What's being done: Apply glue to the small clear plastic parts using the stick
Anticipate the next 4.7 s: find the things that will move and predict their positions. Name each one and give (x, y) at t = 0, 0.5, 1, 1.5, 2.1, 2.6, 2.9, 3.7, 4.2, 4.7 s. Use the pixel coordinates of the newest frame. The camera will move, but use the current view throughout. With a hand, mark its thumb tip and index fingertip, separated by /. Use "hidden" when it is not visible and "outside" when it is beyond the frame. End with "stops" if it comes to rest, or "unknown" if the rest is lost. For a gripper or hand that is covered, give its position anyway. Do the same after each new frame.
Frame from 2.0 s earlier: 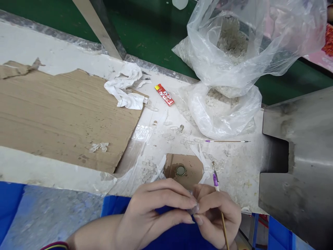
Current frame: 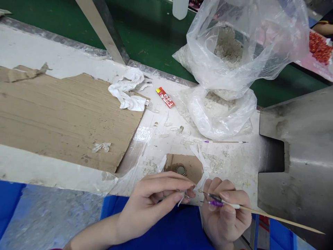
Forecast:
wooden glue stick with purple tip: (258, 212) (257, 222) (240, 196) (235, 191) (258, 220) (247, 224) (241, 226) (244, 227) (217, 211) (220, 208)
small clear plastic part: (183, 197) (184, 195) (191, 198) (192, 189) (188, 193) (189, 205) (189, 206) (190, 207) (189, 208) (191, 210)
left hand: (181, 194)/(199, 188) (190, 200)/(197, 184) (199, 199)/(205, 197) (196, 188)/(202, 185) (196, 198)/(197, 195) (201, 226)/(203, 199) (200, 230)/(205, 195) (203, 231)/(207, 196) (201, 229)/(203, 201) (202, 228)/(205, 208)
right hand: (228, 203)/(216, 201) (230, 211)/(219, 207) (231, 192)/(222, 196) (231, 184)/(220, 186) (240, 210)/(231, 204) unknown

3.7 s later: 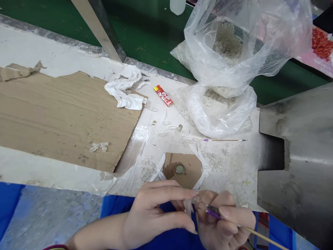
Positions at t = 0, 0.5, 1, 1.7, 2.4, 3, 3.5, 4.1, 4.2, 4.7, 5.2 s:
wooden glue stick with purple tip: (243, 228) (216, 210) (218, 208) (224, 216) (226, 214) (224, 213) (226, 219) (226, 219) (226, 219) (240, 199) (204, 204)
small clear plastic part: (188, 207) (186, 208) (189, 210) (191, 213) (191, 213) (193, 212) (192, 212) (191, 212) (191, 213) hidden hidden
left hand: (201, 231)/(205, 195) (199, 229)/(201, 201) (200, 228)/(204, 208) (199, 233)/(210, 210) (194, 225)/(206, 207) (187, 227)/(208, 205) (195, 233)/(209, 204) (198, 228)/(205, 211) (198, 226)/(205, 213) (169, 147)/(171, 137) (159, 144)/(170, 135)
right hand: (229, 220)/(223, 213) (191, 198)/(181, 197) (194, 219)/(188, 218) (194, 225)/(196, 228) (193, 218)/(195, 222) (190, 215)/(199, 220) (192, 219)/(196, 220) (194, 217)/(194, 223) (195, 216)/(195, 224) (216, 171)/(215, 174) (191, 173)/(187, 174)

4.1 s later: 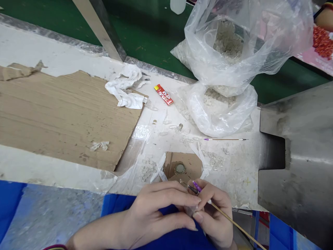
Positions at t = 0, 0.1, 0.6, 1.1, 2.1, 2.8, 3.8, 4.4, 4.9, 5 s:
wooden glue stick with purple tip: (227, 217) (226, 217) (241, 198) (205, 203) (224, 182) (259, 212) (262, 219) (216, 207) (211, 206) (211, 206)
small clear plastic part: hidden hidden hidden (167, 141) (178, 174) (193, 200) (192, 204) (195, 197) (191, 199) (188, 200)
left hand: (199, 226)/(205, 209) (198, 224)/(206, 211) (170, 146)/(171, 136) (160, 143)/(171, 134) (178, 180)/(185, 168) (196, 208)/(205, 193) (203, 220)/(205, 198) (190, 202)/(186, 195) (194, 201)/(192, 196) (193, 203)/(191, 194)
right hand: (195, 215)/(195, 222) (196, 214)/(196, 222) (216, 170)/(216, 173) (192, 172)/(187, 173) (208, 177)/(202, 183) (238, 209)/(223, 209) (235, 212)/(218, 210) (198, 200)/(198, 197) (193, 205)/(197, 202) (191, 209)/(197, 202)

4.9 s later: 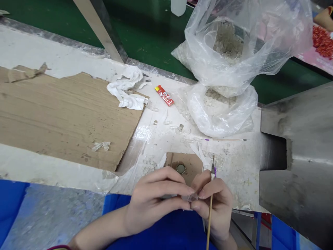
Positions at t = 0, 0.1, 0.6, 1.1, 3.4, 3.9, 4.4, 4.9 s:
wooden glue stick with purple tip: (211, 206) (211, 205) (210, 204) (222, 204) hidden (219, 206) (219, 204) (219, 200)
small clear plastic part: (191, 199) (188, 200) (184, 194) (169, 180) (185, 215) (187, 235) (188, 233) (188, 208)
left hand: (194, 201)/(192, 195) (193, 203)/(191, 194) (191, 205)/(196, 182) (179, 192)/(177, 170) (190, 244)/(192, 203) outside/(203, 243) (185, 230)/outside outside/(194, 193)
right hand: (193, 205)/(197, 201) (191, 209)/(197, 202) (190, 196)/(199, 195) (209, 175)/(193, 168) unknown

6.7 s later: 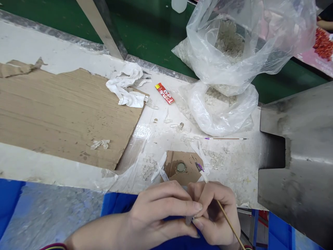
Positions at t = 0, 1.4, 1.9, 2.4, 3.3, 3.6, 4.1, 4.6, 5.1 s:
wooden glue stick with purple tip: (221, 207) (221, 206) (220, 206) (219, 207) (221, 207) (220, 206) (227, 203) (243, 206) (206, 205)
small clear plastic part: (189, 219) (189, 217) hidden hidden (192, 212) (192, 213) (195, 196) hidden hidden
left hand: (197, 238)/(211, 213) (195, 224)/(200, 213) (193, 221)/(201, 210) (191, 219)/(199, 211) (198, 225)/(202, 210) (196, 227)/(201, 214) (198, 198)/(202, 178) (184, 144)/(190, 146) (178, 145)/(190, 141)
right hand: (188, 224)/(200, 227) (193, 220)/(192, 222) (192, 217)/(193, 222) (191, 215)/(191, 223) (194, 216)/(193, 224) (195, 220)/(194, 226) (205, 196)/(204, 202) (234, 177)/(218, 164) (189, 175)/(185, 179)

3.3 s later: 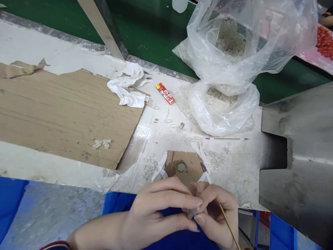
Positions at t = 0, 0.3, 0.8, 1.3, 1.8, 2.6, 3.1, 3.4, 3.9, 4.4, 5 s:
wooden glue stick with purple tip: (221, 208) (221, 207) (227, 203) (244, 206) (207, 206) (253, 205) (257, 219) (240, 204) (234, 196) (251, 206) (257, 217)
small clear plastic part: (193, 212) (192, 213) (195, 196) hidden hidden hidden hidden hidden hidden hidden hidden
small clear plastic part: hidden hidden hidden hidden hidden (188, 202) (191, 205) (193, 200) (194, 193) (189, 187) (193, 203)
left hand: (198, 225)/(202, 210) (196, 227)/(201, 214) (199, 198)/(202, 178) (185, 144)/(191, 146) (178, 145)/(190, 141) (188, 200)/(200, 186) (189, 208)/(207, 199) (196, 200)/(200, 197) (201, 193)/(201, 194) (190, 189)/(200, 185) (200, 210)/(207, 195)
right hand: (194, 216)/(193, 224) (195, 220)/(194, 226) (206, 196)/(204, 202) (235, 177)/(219, 164) (189, 175)/(186, 179) (242, 195)/(222, 202) (257, 213)/(234, 217) (245, 198)/(226, 210) (247, 185)/(221, 200) (254, 199)/(224, 206) (245, 208)/(221, 214)

